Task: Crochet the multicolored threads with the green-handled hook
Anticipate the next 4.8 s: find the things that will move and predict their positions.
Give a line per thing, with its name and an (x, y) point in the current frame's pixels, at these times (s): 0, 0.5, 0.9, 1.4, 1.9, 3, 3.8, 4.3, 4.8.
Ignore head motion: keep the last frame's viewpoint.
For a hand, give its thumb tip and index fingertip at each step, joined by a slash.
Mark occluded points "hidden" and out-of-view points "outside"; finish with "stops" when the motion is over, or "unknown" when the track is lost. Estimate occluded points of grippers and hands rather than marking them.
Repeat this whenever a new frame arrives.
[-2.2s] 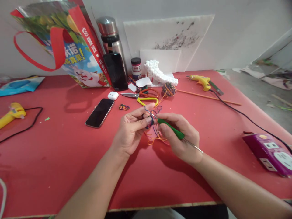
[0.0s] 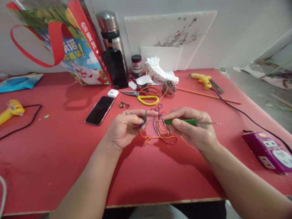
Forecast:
green-handled crochet hook: (182, 122) (176, 122) (176, 123) (172, 127) (175, 125) (180, 127) (177, 121) (174, 126) (173, 126)
multicolored thread crochet piece: (142, 123) (150, 120) (149, 120) (150, 121) (141, 121) (135, 124) (151, 121) (153, 120) (142, 121)
left hand: (145, 122)/(154, 114) (154, 117)/(158, 110) (157, 113)/(153, 104) (156, 115)/(153, 108) (149, 115)/(150, 106) (141, 122)/(148, 117) (156, 115)/(157, 106) (162, 116)/(155, 107) (149, 116)/(151, 107)
right hand: (169, 120)/(164, 119) (168, 118)/(162, 117) (166, 117)/(161, 115) (162, 124)/(156, 119) (163, 123)/(158, 117) (166, 127)/(160, 124) (169, 117)/(163, 115) (163, 121)/(158, 116) (163, 123)/(157, 119)

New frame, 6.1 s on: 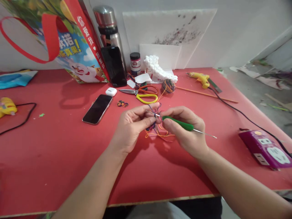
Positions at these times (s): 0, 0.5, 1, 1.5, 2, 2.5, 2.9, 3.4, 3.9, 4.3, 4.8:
green-handled crochet hook: (178, 123) (183, 132) (189, 121) (182, 128) (181, 125) (183, 124) (185, 127) (202, 124) (187, 127) (185, 125) (185, 124)
multicolored thread crochet piece: (153, 123) (157, 128) (153, 114) (154, 118) (153, 116) (156, 117) (157, 120) (168, 113) (160, 114) stops
left hand: (163, 119)/(162, 106) (170, 129)/(166, 107) (165, 126)/(160, 103) (162, 115)/(159, 111) (166, 122)/(162, 107) (159, 118)/(159, 103) (162, 120)/(162, 106) (158, 118)/(155, 118) (163, 116)/(161, 118) (160, 118)/(157, 123) (158, 112)/(155, 113)
right hand: (161, 121)/(163, 118) (161, 124)/(153, 121) (166, 110)/(161, 111) (160, 114)/(154, 112) (158, 120)/(155, 115) (161, 116)/(159, 115) (159, 120)/(155, 118) (172, 111)/(170, 108) (164, 113)/(163, 113) (160, 115)/(159, 112) (163, 115)/(160, 110)

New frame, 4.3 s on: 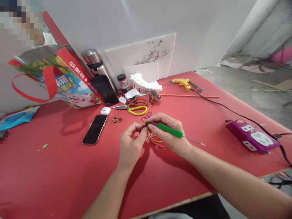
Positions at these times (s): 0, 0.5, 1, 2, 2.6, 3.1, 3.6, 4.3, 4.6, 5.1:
green-handled crochet hook: (170, 130) (169, 129) (171, 132) (175, 124) (175, 125) (170, 135) (172, 132) (169, 139) (171, 138) (174, 133)
multicolored thread crochet piece: (147, 125) (147, 125) (147, 129) (151, 124) (150, 125) (146, 133) (149, 125) (144, 127) (146, 128) (149, 128)
left hand: (149, 128)/(147, 133) (145, 123)/(143, 124) (151, 129)/(146, 132) (152, 128)/(150, 130) (138, 123)/(152, 128) (136, 118)/(152, 124) (154, 126)/(150, 122) (150, 126)/(144, 119) (156, 133)/(149, 120) (149, 131)/(148, 121)
right hand: (147, 125)/(147, 123) (149, 125)/(146, 122) (148, 127)/(147, 126) (150, 121)/(152, 119) (151, 122)/(152, 120) (148, 128)/(144, 128) (151, 124)/(149, 123) (152, 128)/(145, 125) (151, 128)/(147, 125) (152, 124)/(151, 123)

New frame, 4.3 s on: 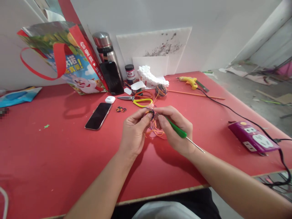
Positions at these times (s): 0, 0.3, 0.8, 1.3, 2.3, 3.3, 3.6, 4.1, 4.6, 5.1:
green-handled crochet hook: (176, 128) (177, 128) (181, 123) (181, 128) (182, 123) (179, 124) (180, 123) (178, 124) (180, 125) (181, 126)
multicolored thread crochet piece: (151, 114) (153, 116) (156, 117) (156, 119) (156, 118) (155, 116) (154, 117) (157, 118) stops
left hand: (158, 114)/(152, 107) (164, 121)/(156, 109) (157, 118)/(156, 110) (160, 117)/(156, 106) (155, 118)/(154, 106) (156, 116)/(153, 106) (154, 114)/(152, 105) (162, 121)/(155, 106) stops
right hand: (159, 117)/(152, 112) (158, 117)/(154, 113) (158, 113)/(159, 112) (160, 119)/(157, 118) (159, 114)/(159, 114) (158, 115)/(158, 115) (158, 115)/(159, 115) (155, 116)/(158, 114) (155, 114)/(159, 114) (160, 115)/(160, 114)

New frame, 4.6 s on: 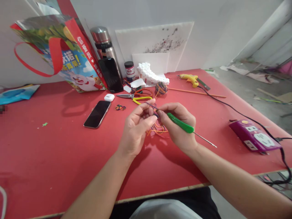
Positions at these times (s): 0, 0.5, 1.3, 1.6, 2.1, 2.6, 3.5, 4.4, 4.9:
green-handled crochet hook: (181, 123) (182, 124) (180, 126) (180, 125) (180, 126) (178, 128) (170, 124) (173, 122) (173, 120)
multicolored thread crochet piece: (156, 114) (157, 115) (157, 116) (157, 115) (156, 114) (155, 114) (148, 113) (151, 117) (152, 115)
left hand: (162, 117)/(155, 102) (161, 117)/(154, 107) (163, 119)/(154, 108) (161, 117)/(153, 109) (157, 114)/(154, 106) (161, 113)/(153, 103) (154, 111)/(146, 100) (159, 116)/(151, 104) (161, 116)/(154, 104)
right hand: (155, 112)/(159, 112) (160, 113)/(160, 112) (160, 113)/(159, 114) (161, 112)/(159, 114) (161, 112)/(160, 113) (157, 116)/(157, 115) (158, 117)/(152, 112) (161, 118)/(157, 116) (162, 118)/(159, 112)

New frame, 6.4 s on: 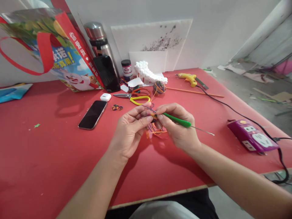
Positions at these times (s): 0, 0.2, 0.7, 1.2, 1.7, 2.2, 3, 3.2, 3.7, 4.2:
green-handled crochet hook: (177, 120) (177, 122) (176, 121) (175, 122) (174, 121) (174, 114) (181, 113) (181, 113) (180, 114) (178, 121)
multicolored thread crochet piece: (154, 117) (153, 116) (154, 114) (151, 114) (151, 113) (151, 116) (148, 113) stops
left hand: (156, 116)/(150, 104) (157, 116)/(150, 104) (157, 115)/(149, 102) (154, 113)/(147, 104) (157, 114)/(147, 103) (155, 114)/(150, 105) (152, 110)/(145, 102) (148, 110)/(145, 104) stops
right hand: (157, 116)/(158, 115) (157, 117)/(157, 117) (161, 115)/(158, 113) (160, 117)/(158, 111) (160, 116)/(157, 114) (169, 111)/(160, 111) (172, 111)/(166, 111) (171, 111)/(165, 111) (169, 112)/(163, 111) (162, 117)/(157, 115)

